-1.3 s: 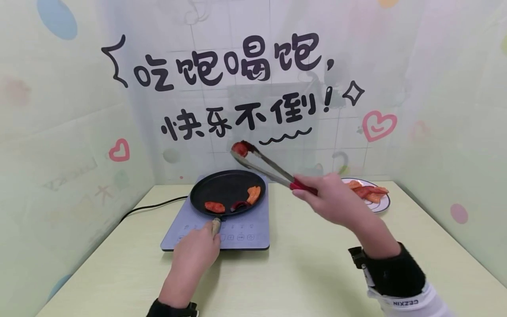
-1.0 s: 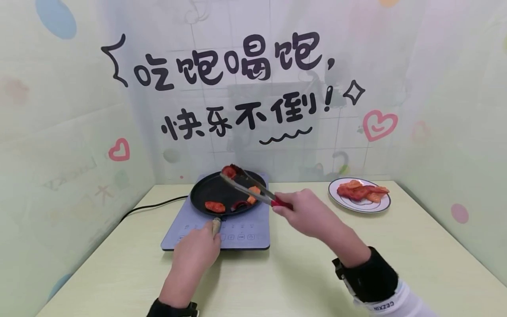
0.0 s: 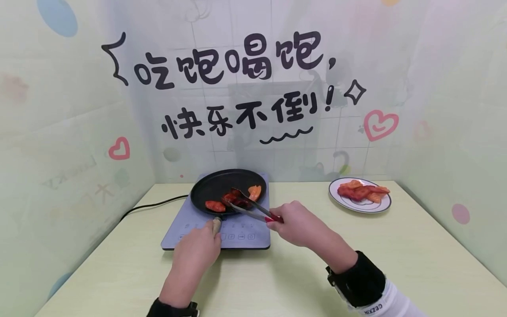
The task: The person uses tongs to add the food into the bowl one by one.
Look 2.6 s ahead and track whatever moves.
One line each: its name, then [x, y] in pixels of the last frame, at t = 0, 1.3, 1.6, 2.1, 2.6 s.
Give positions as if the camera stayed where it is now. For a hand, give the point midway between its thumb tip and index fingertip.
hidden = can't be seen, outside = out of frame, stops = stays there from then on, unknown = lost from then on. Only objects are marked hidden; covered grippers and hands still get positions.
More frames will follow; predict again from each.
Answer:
metal tongs with red handles: [255, 210] [281, 185] [296, 176] [371, 173] hidden
right hand: [261, 227] [284, 200] [299, 192] [364, 180] unknown

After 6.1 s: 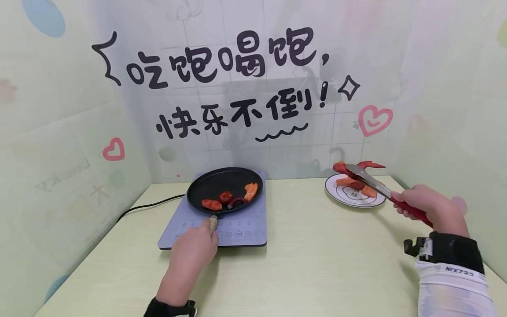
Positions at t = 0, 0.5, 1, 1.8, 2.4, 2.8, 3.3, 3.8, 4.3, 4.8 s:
metal tongs with red handles: [387, 193] [376, 180] [355, 172] [321, 173] [299, 181] [280, 191] [264, 198] [240, 191] stops
long bent red chicken wing: [356, 168] [344, 155] [321, 141] [288, 142] [264, 156] [248, 171] [232, 181] [209, 181] [204, 185] [208, 188]
right hand: [383, 203] [373, 193] [348, 184] [318, 185] [299, 196] [286, 206] [272, 212] [253, 199] [246, 193] [244, 192]

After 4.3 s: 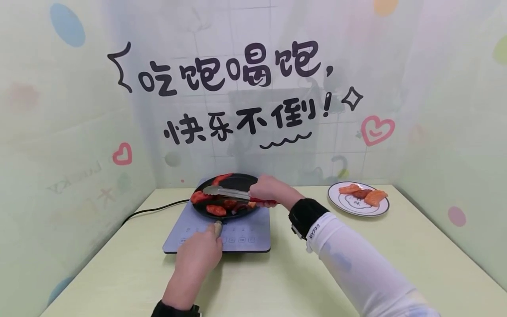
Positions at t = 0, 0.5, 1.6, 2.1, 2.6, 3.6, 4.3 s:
metal tongs with red handles: [238, 195] [241, 195] [249, 181] [250, 204] [293, 223] [405, 216] [398, 218]
right hand: [251, 198] [249, 197] [254, 181] [265, 211] [305, 235] [403, 216] [394, 221]

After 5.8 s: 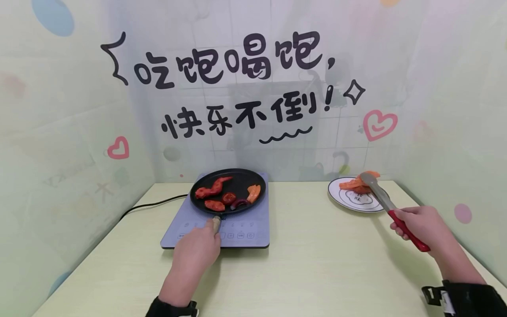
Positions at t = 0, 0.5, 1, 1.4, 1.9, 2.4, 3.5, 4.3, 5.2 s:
metal tongs with red handles: [391, 210] [374, 208] [355, 213] [337, 220] [308, 214] [276, 197] [276, 192] [292, 206] [333, 212]
orange meat slice: [367, 180] [343, 173] [319, 176] [300, 185] [269, 183] [243, 179] [241, 189] stops
right hand: [387, 213] [368, 211] [350, 216] [332, 225] [302, 219] [272, 204] [271, 196] [286, 211] [329, 216]

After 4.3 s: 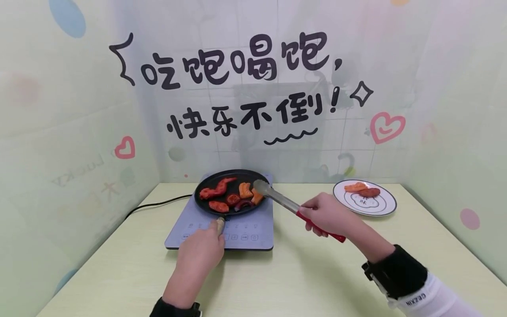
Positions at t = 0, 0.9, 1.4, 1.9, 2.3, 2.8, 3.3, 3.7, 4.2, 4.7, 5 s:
metal tongs with red handles: [296, 209] [338, 216] [368, 211] [380, 214] [394, 217] [403, 220] [404, 221] [399, 220] [398, 220] [402, 218] [397, 214]
right hand: [290, 214] [333, 220] [364, 215] [375, 217] [389, 220] [398, 223] [398, 224] [394, 223] [394, 223] [396, 220] [392, 218]

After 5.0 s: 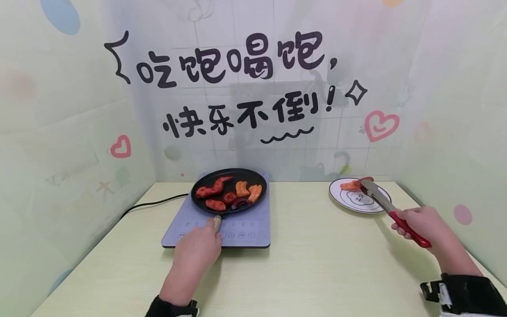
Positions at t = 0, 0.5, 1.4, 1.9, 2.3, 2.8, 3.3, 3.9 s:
metal tongs with red handles: [391, 210] [369, 207] [337, 210] [322, 213] [312, 221] [308, 212] [274, 198] [264, 193]
reddish-brown oval meat piece: [364, 183] [335, 172] [299, 165] [283, 165] [270, 175] [266, 171] [237, 172] [230, 186]
right hand: [387, 214] [364, 210] [331, 213] [316, 216] [305, 224] [301, 215] [269, 203] [260, 200]

